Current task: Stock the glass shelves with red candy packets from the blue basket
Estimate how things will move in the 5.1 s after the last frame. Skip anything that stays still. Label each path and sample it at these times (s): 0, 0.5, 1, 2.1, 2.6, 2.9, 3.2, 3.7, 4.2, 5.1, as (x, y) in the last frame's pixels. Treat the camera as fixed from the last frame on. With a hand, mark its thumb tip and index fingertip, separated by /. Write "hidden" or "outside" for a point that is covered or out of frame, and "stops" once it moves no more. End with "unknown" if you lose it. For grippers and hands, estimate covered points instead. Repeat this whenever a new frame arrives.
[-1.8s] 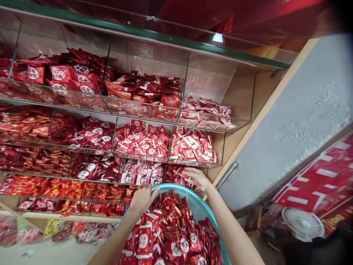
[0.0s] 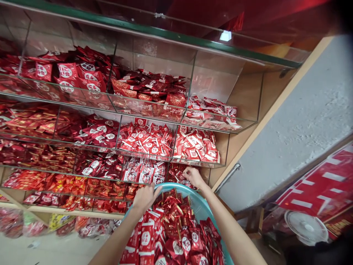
red and gold candy packet: hidden hidden hidden (180, 180) (176, 207) (175, 209) (172, 215) (171, 229) stops
right hand: (184, 174)/(183, 175) (202, 179)/(199, 179) (179, 183)/(177, 180) (182, 173)/(182, 174) (185, 203)/(185, 206) (183, 207)/(184, 211) (180, 208)/(181, 209) (177, 228)/(180, 234) (180, 220)/(184, 227) (188, 181)/(188, 180)

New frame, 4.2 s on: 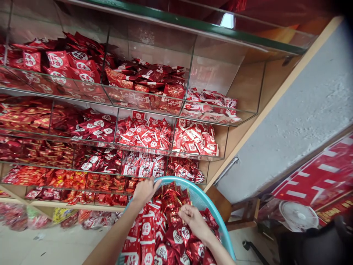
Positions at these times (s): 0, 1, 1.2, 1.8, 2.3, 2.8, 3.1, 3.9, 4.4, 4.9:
blue plastic basket of candy packets: (175, 232) (174, 230) (173, 229) (173, 230) (174, 231) (175, 231) (175, 231) (174, 230) (171, 226) (173, 230)
red and gold candy packet: hidden hidden hidden hidden (192, 180) (192, 192) (191, 194) hidden hidden hidden
right hand: (179, 210)/(183, 218) (187, 174)/(187, 173) (186, 168)/(189, 162) (191, 162)/(192, 163) (195, 176)/(197, 181) (193, 186)/(199, 189) (192, 188)/(198, 191) (185, 169)/(185, 165) (182, 165)/(180, 160) (189, 182)/(190, 170)

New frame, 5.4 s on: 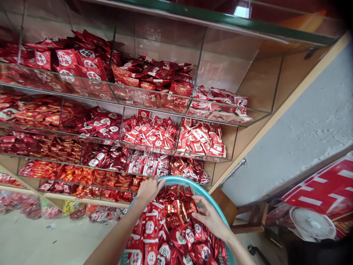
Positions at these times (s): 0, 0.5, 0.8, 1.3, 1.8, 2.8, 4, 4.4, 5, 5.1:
red and gold candy packet: (189, 207) (186, 213) (186, 216) (186, 216) (186, 216) hidden hidden hidden hidden hidden
right hand: (194, 212)/(192, 199) (191, 215)/(188, 200) (187, 177)/(184, 174) (178, 176)/(176, 170) (177, 175)/(177, 172) (178, 208)/(179, 205) (175, 213)/(172, 202) (176, 207)/(174, 206) (178, 202)/(175, 206) (177, 205)/(174, 205)

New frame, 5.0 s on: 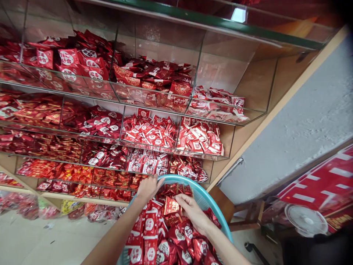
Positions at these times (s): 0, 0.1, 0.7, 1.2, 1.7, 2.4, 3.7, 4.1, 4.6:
blue plastic basket of candy packets: (176, 230) (177, 231) (177, 232) (177, 232) (177, 231) (175, 227) (172, 224) (173, 224) (174, 228)
right hand: (178, 198)/(175, 203) (176, 201)/(174, 201) (177, 203)/(173, 199) (177, 202)/(179, 201) (174, 207)/(179, 196) (179, 169)/(176, 168) (174, 167)/(171, 165) (177, 163)/(176, 163) (200, 188)/(199, 191)

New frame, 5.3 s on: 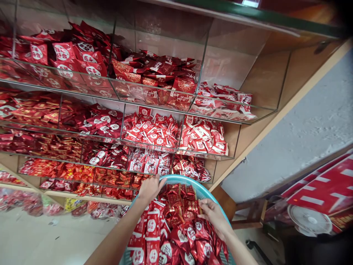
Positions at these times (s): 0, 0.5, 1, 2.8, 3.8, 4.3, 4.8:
blue plastic basket of candy packets: (178, 230) (178, 230) (177, 228) (179, 227) (175, 223) (176, 223) (178, 226)

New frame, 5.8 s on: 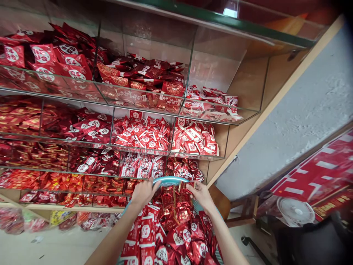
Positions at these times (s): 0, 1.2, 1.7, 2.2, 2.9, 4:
blue plastic basket of candy packets: (173, 233) (171, 226) (172, 228) (172, 230) (173, 233) (168, 222)
red and gold candy packet: hidden hidden hidden (179, 179) (169, 188) hidden
right hand: (187, 185)/(189, 185) (182, 162)/(184, 160) (188, 163)/(187, 165) (183, 176)/(186, 179) (171, 180)/(172, 183) (175, 158)/(172, 154)

